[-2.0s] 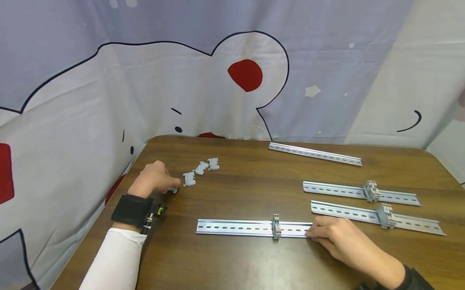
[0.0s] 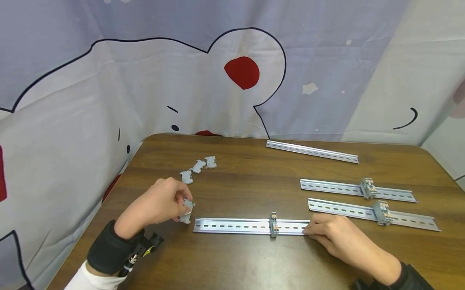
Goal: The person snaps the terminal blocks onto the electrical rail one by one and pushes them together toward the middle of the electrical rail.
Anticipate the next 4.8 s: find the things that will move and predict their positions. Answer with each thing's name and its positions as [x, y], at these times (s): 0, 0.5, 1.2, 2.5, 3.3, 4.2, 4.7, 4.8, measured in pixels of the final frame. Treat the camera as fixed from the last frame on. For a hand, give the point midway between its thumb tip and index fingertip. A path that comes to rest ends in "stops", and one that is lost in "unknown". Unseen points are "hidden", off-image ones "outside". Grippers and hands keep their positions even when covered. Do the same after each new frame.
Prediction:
gray terminal block: [187, 212] [196, 224] [198, 227] [203, 224] [235, 225] [268, 225] stops
left hand: [189, 204] [196, 216] [197, 214] [202, 216] [234, 216] [264, 217] [267, 223] [267, 223]

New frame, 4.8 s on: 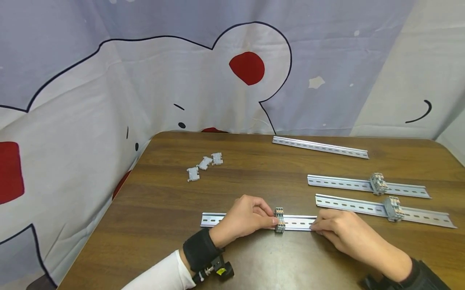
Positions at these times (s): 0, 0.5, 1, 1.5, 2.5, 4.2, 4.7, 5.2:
gray terminal block: [277, 220] [276, 220] [276, 220] [276, 220] [292, 238] [402, 223] stops
slotted metal rail: [261, 222] [261, 222] [261, 222] [260, 222] [276, 236] [382, 223] stops
left hand: [273, 219] [268, 218] [244, 211] [215, 216] [221, 220] [319, 208] [319, 211] [303, 191]
right hand: [310, 229] [309, 228] [310, 229] [309, 228] [330, 234] unknown

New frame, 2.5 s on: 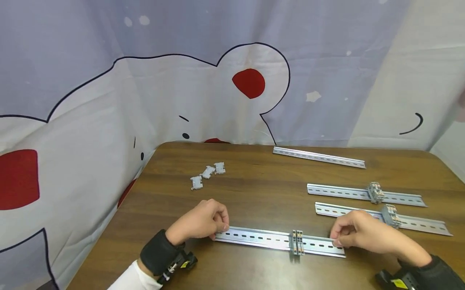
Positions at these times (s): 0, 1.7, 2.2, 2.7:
gray terminal block: [293, 242] [398, 228] stops
slotted metal rail: [278, 241] [380, 229] stops
left hand: [224, 226] [318, 214] [318, 218] [303, 197]

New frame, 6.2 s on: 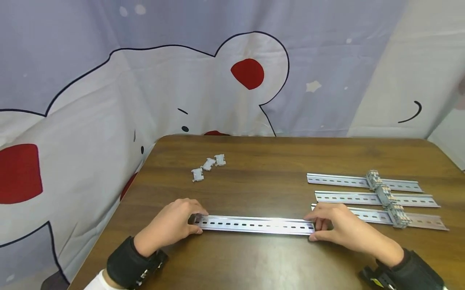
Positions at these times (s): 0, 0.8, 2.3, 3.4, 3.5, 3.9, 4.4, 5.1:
gray terminal block: [198, 174] [198, 174] [194, 179] [190, 197] [190, 205] [195, 221] stops
left hand: [204, 222] [202, 196] [195, 180] [190, 196] [190, 202] [194, 219] [197, 223] [197, 222]
right hand: [301, 225] [293, 227] stops

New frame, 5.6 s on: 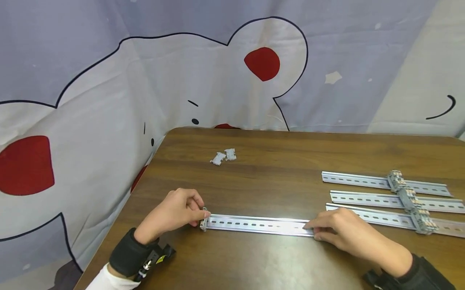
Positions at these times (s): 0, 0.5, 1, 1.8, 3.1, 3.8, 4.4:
gray terminal block: [204, 219] [218, 221] [234, 222] [273, 220] [277, 222] stops
left hand: [204, 212] [218, 216] [234, 216] [272, 214] [225, 161] [219, 161] [209, 153]

